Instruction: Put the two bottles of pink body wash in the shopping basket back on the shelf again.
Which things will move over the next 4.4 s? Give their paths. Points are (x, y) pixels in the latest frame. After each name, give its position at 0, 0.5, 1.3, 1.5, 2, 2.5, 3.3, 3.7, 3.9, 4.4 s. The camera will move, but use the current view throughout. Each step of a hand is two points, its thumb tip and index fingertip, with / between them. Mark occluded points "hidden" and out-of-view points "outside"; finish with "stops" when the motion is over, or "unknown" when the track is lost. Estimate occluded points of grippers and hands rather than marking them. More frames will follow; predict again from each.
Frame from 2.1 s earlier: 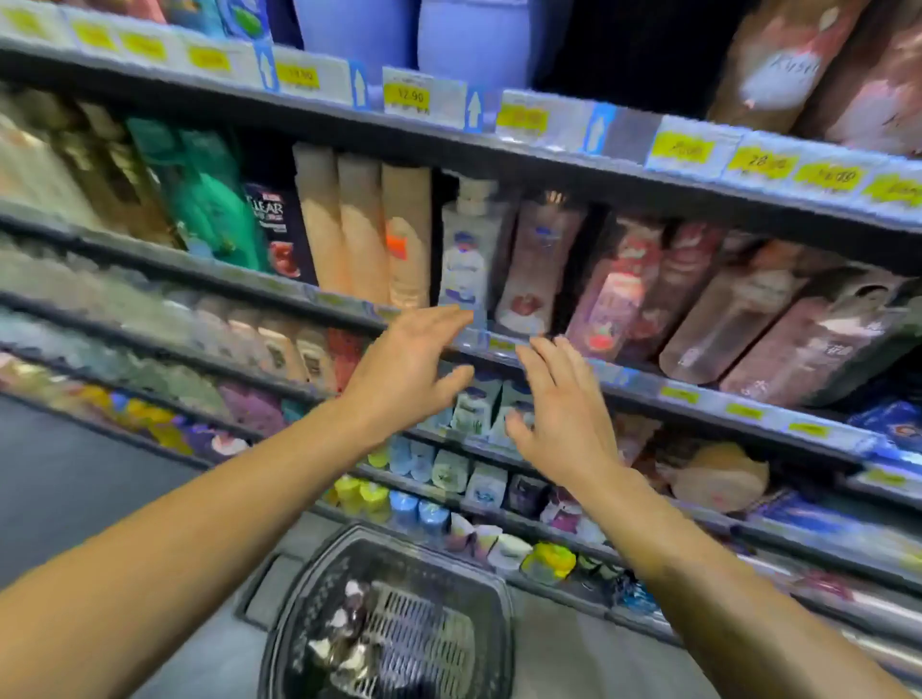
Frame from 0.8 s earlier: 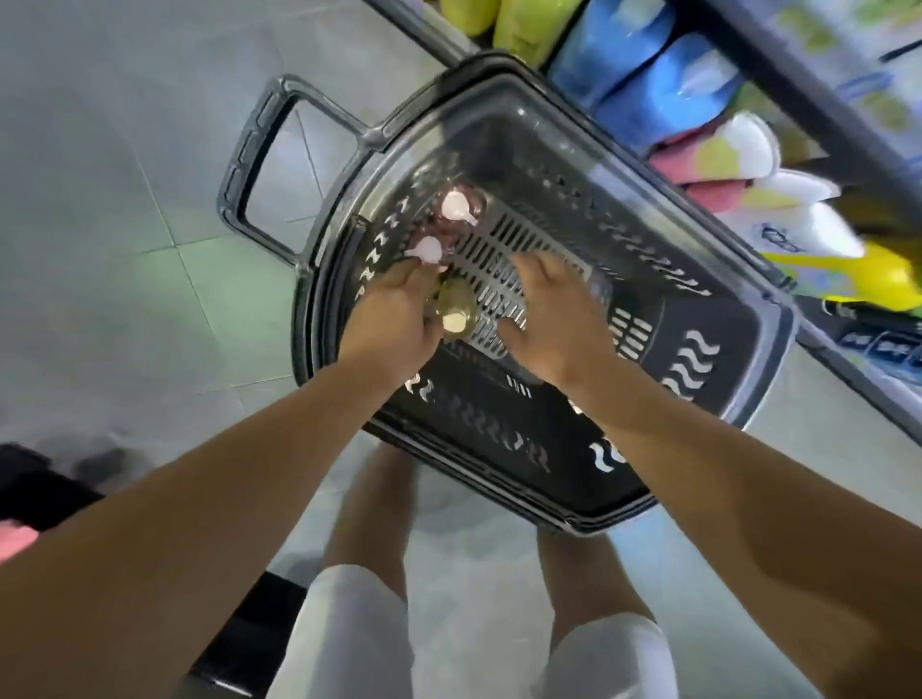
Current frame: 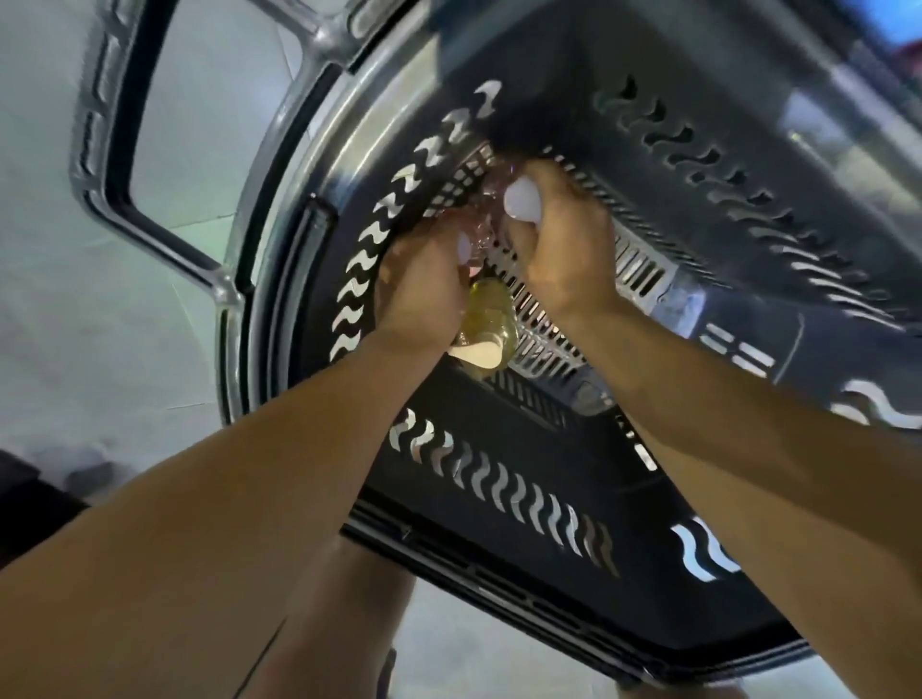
pink body wash pump bottle: (507, 195) (905, 363) hidden hidden hidden hidden hidden hidden hidden hidden
pink body wash pump bottle: (470, 242) (572, 285) hidden hidden hidden hidden hidden hidden hidden hidden
left hand: (454, 248)/(461, 236) (489, 343)/(526, 171) unknown
right hand: (509, 214)/(522, 170) outside unknown

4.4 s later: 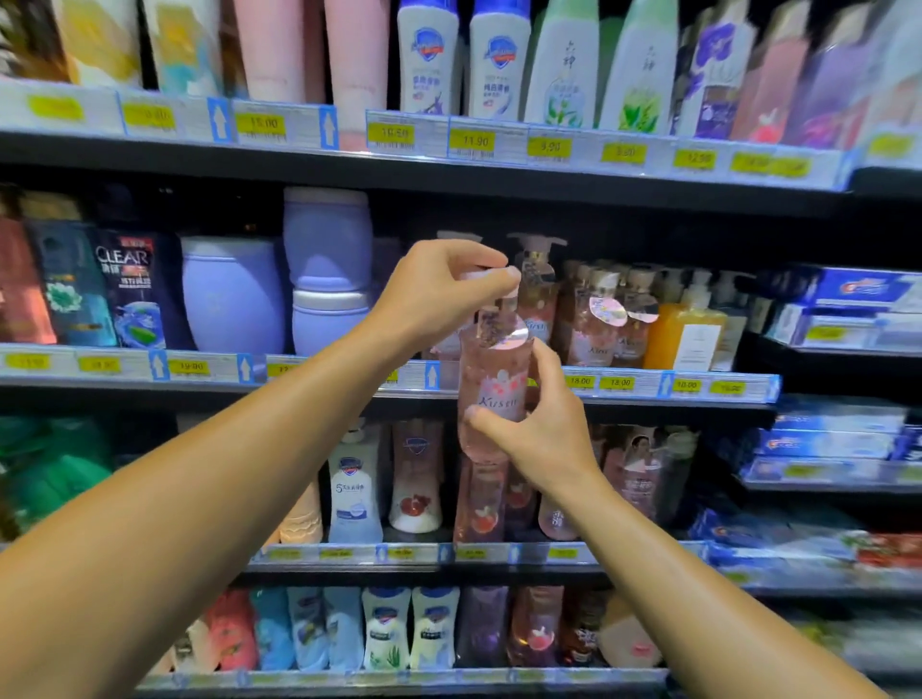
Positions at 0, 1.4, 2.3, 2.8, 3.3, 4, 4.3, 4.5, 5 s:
pink body wash pump bottle: hidden (479, 305) (496, 287) (496, 287) hidden hidden hidden hidden hidden
pink body wash pump bottle: (493, 382) (558, 375) (463, 359) (464, 281) (480, 316) stops
left hand: (515, 268)/(509, 263) (483, 310)/(458, 275) (488, 355)/(458, 307) (482, 289)/(449, 235) (497, 307)/(470, 284) (496, 310)/(476, 289) (496, 310)/(473, 289) (497, 310)/(473, 287) (416, 423)/(401, 375)
right hand: (467, 411)/(509, 339) (533, 409)/(583, 323) (439, 397)/(489, 300) (491, 425)/(502, 357) (494, 423)/(503, 359) (494, 420)/(504, 357) (494, 420)/(502, 357) (495, 420)/(501, 356) (440, 499)/(451, 432)

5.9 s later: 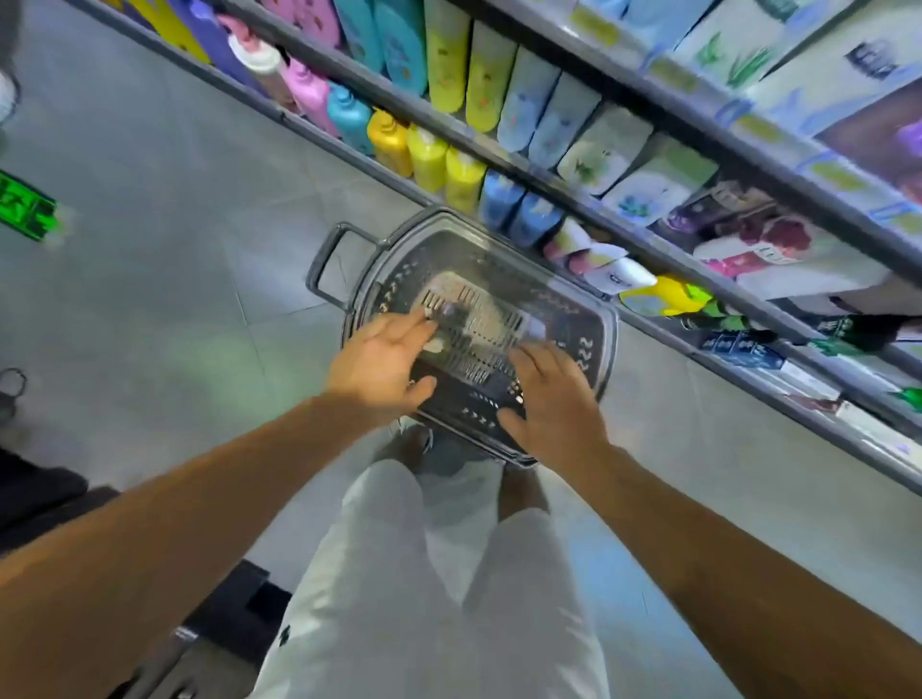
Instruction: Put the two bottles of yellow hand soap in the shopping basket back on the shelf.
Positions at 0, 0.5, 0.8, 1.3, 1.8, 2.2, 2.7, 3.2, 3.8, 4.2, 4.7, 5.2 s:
yellow hand soap pump bottle: (436, 340) (436, 340) (436, 340) (436, 337) (488, 337) (572, 325) outside hidden hidden hidden hidden hidden
yellow hand soap pump bottle: hidden (411, 327) (411, 327) (415, 327) (421, 326) (449, 309) (774, 135) hidden hidden hidden hidden hidden
left hand: (432, 376)/(430, 316) (417, 361)/(413, 327) (407, 348)/(412, 319) (399, 339)/(406, 332) (402, 331)/(417, 312) (428, 291)/(440, 263) unknown
right hand: (502, 416)/(516, 356) (466, 375)/(478, 339) (440, 368)/(442, 334) (444, 353)/(434, 336) (504, 344)/(505, 324) (600, 325)/(613, 291) outside unknown

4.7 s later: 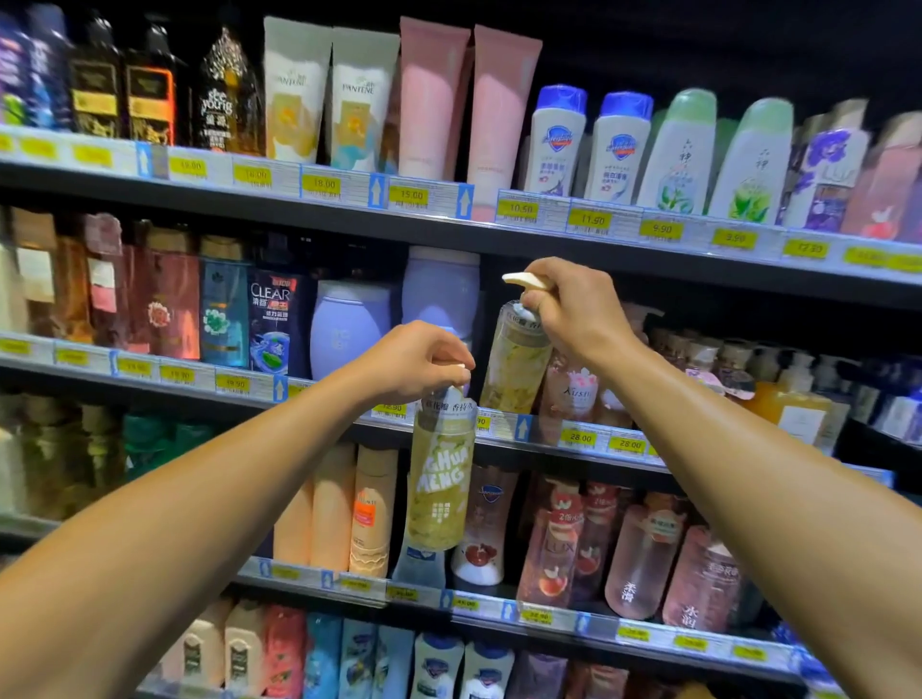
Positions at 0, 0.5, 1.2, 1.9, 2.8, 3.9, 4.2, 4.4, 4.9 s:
yellow hand soap pump bottle: (516, 355) (510, 355) (507, 350) (531, 317) (535, 352) (533, 335) (539, 337) (558, 328) (558, 328)
yellow hand soap pump bottle: (441, 470) (447, 461) (445, 465) (507, 443) (644, 428) (642, 447) (632, 452) (610, 447) (531, 407)
left hand: (465, 372)/(474, 369) (468, 369)/(475, 365) (467, 374)/(474, 372) (530, 344)/(536, 343) (532, 349)/(524, 316) (513, 374)/(509, 339) (513, 374)/(514, 321) (540, 385)/(541, 354) (579, 419)/(530, 380)
right hand: (524, 290)/(522, 272) (503, 290)/(516, 274) (514, 321)/(525, 288) (506, 450)/(542, 387) (607, 453)/(686, 383) (608, 481)/(675, 399) (598, 487)/(664, 404) (578, 484)/(643, 399) (511, 469)/(571, 380)

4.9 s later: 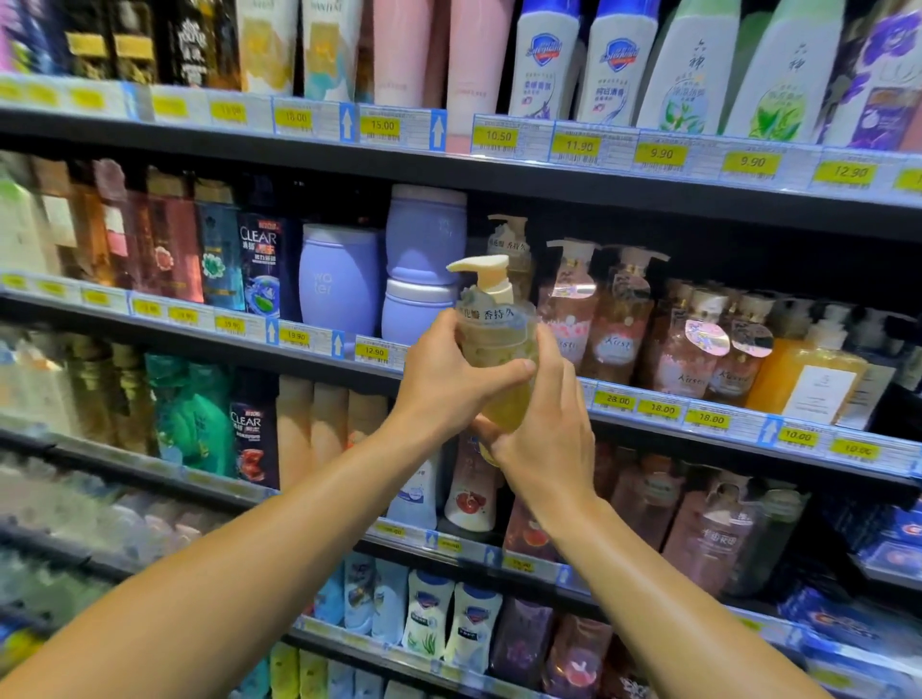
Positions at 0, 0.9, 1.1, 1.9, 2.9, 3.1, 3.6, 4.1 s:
yellow hand soap pump bottle: (497, 353) (503, 286) (504, 294) (505, 291) (504, 292) (503, 293) (504, 292) (505, 284)
left hand: (535, 364)/(494, 323) (532, 299)/(499, 248) (531, 305)/(507, 266) (518, 333)/(488, 307) (512, 334)/(478, 303) (515, 337)/(480, 300) (515, 338)/(479, 295) (524, 322)/(508, 280)
right hand: (471, 415)/(540, 325) (558, 439)/(588, 383) (558, 439)/(588, 383) (562, 363)/(600, 310) (547, 330)/(591, 280) (544, 330)/(589, 279) (543, 328)/(589, 277) (634, 322)/(667, 287)

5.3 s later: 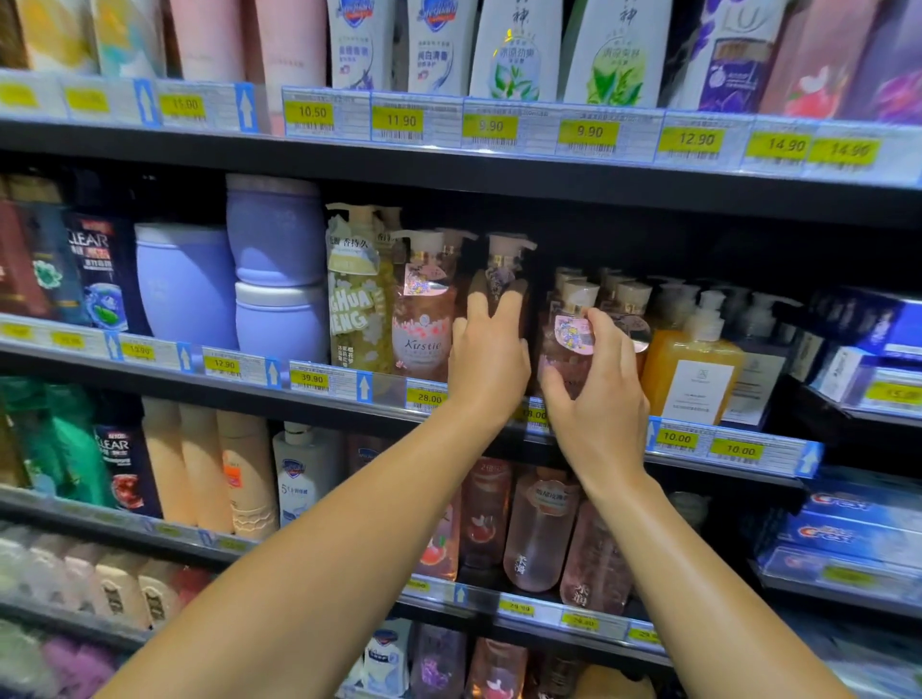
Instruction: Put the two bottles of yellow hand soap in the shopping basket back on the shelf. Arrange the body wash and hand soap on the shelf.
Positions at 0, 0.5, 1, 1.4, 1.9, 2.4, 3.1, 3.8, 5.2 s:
amber-pink body wash pump bottle: (500, 295) (507, 306) (505, 315) stops
small amber-pink pump bottle with round sticker: (628, 324) (628, 324) (628, 324) (628, 324) (628, 324) (628, 324) (628, 324) (628, 347) (620, 352)
left hand: (515, 339)/(512, 293) (505, 351)/(519, 292) (506, 359)/(523, 290) (505, 359)/(522, 291) (495, 365)/(519, 274) (501, 432)/(493, 357) (666, 397)/(652, 333) (643, 294)/(629, 277) (640, 298)/(640, 276)
right hand: (551, 360)/(591, 308) (551, 361)/(586, 312) (550, 361)/(584, 313) (546, 361)/(584, 312) (553, 363)/(611, 304) (683, 426)/(736, 376) (705, 395)/(742, 342) (701, 370)/(725, 325) (681, 364)/(709, 346)

